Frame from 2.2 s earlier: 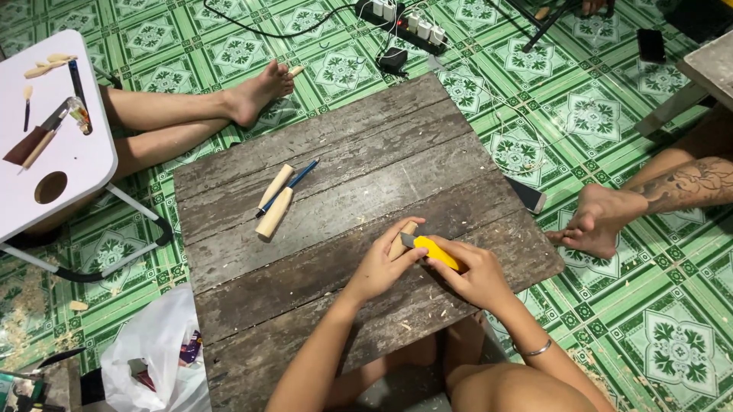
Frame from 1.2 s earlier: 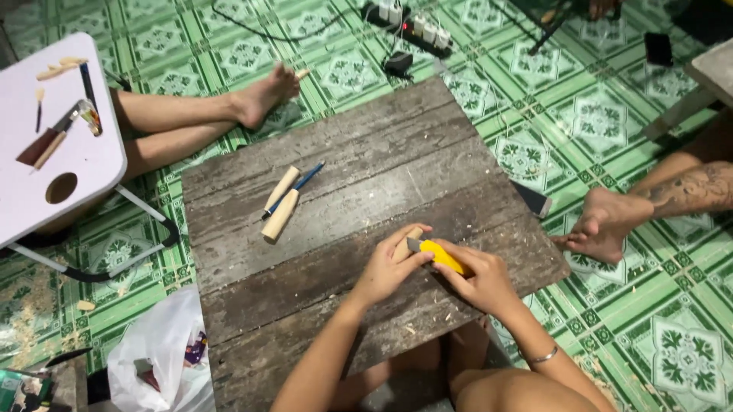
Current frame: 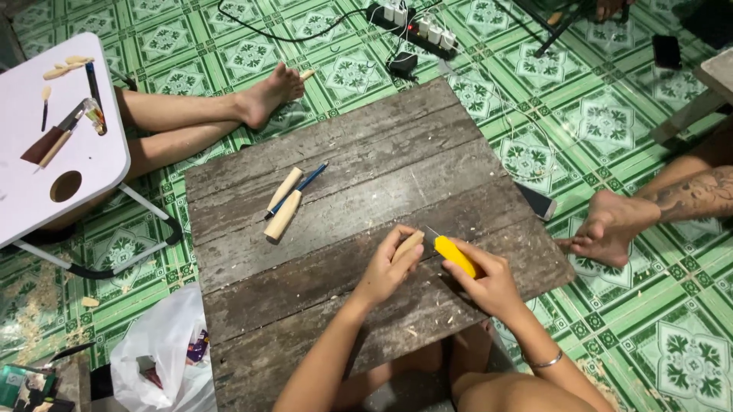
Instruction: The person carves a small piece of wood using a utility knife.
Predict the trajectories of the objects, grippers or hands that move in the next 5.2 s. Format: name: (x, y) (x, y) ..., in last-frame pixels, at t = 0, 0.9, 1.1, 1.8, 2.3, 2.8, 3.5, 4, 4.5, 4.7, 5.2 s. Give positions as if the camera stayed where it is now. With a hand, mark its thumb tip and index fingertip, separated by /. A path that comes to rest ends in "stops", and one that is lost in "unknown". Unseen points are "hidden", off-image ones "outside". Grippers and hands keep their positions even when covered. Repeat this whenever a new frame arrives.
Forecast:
yellow utility knife: (454, 254) (463, 245) (478, 253) (473, 260) (483, 247) (490, 244) (437, 259) (442, 257) (445, 253) (438, 263) (448, 252)
small pale wood piece: (408, 246) (411, 248) (422, 257) (428, 261) (418, 247) (407, 237) (409, 240) (412, 242) (411, 241) (415, 243) (418, 244)
left hand: (420, 247)/(421, 239) (424, 250)/(423, 241) (435, 264)/(434, 249) (441, 267)/(442, 254) (430, 255)/(432, 242) (406, 230)/(420, 220) (437, 272)/(431, 222) (439, 267)/(434, 226) (447, 260)/(436, 227) (437, 269)/(434, 220) (438, 256)/(434, 220)
right hand: (447, 264)/(448, 241) (455, 254)/(461, 231) (449, 260)/(455, 238) (448, 264)/(455, 255) (461, 247)/(465, 239) (476, 244)/(469, 233) (439, 272)/(436, 249) (442, 268)/(438, 246) (439, 264)/(439, 242) (437, 273)/(435, 252) (441, 264)/(443, 241)

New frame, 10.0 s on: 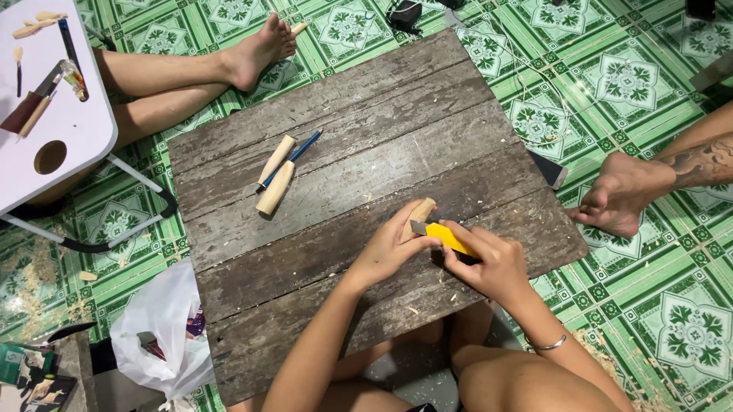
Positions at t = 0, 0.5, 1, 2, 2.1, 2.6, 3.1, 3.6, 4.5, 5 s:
left hand: (440, 243)/(434, 204) (447, 247)/(436, 196) (444, 235)/(437, 199) (447, 240)/(436, 194) (448, 243)/(438, 194) (443, 242)/(438, 197) (441, 241)/(435, 200) (447, 242)/(442, 203) (446, 240)/(438, 204) (446, 233)/(432, 223)

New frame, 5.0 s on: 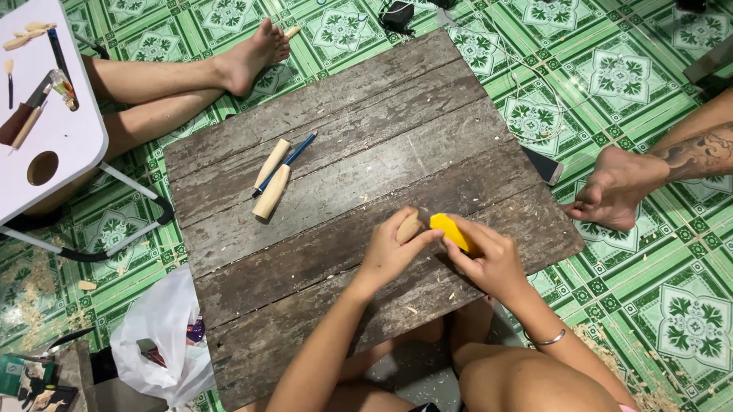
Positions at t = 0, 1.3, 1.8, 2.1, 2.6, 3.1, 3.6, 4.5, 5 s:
yellow utility knife: (449, 231) (444, 235) (452, 232) (447, 237) (448, 237) (444, 232) (488, 212) (473, 218) (441, 239)
left hand: (441, 232)/(427, 223) (437, 241)/(427, 203) (444, 234)/(430, 212) (440, 245)/(433, 211) (448, 239)/(438, 214) (437, 240)/(427, 197) (403, 210)/(421, 194) (411, 218)/(416, 191) (433, 241)/(430, 197)
right hand: (445, 243)/(446, 220) (441, 245)/(442, 223) (445, 241)/(446, 219) (442, 246)/(444, 227) (445, 246)/(445, 224) (444, 245)/(448, 223) (472, 220)/(484, 199) (468, 227)/(472, 209) (437, 246)/(446, 234)

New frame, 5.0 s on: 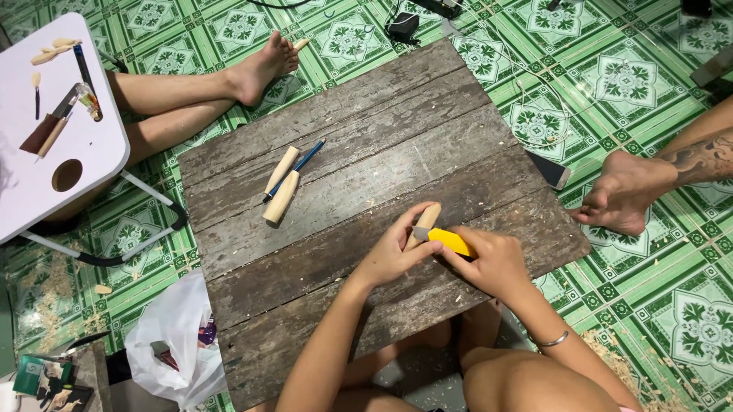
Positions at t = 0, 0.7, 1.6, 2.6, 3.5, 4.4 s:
yellow utility knife: (447, 241) (448, 241) (448, 240) (466, 230) (453, 240) (453, 239)
left hand: (439, 243)/(435, 200) (439, 241)/(435, 200) (443, 245)/(436, 204) (455, 244)/(437, 203) (450, 242)/(442, 209) (448, 241)/(439, 216)
right hand: (442, 249)/(451, 237) (445, 252)/(453, 234) (444, 252)/(453, 234) (457, 238)/(464, 218) (449, 250)/(455, 232) (449, 248)/(454, 230)

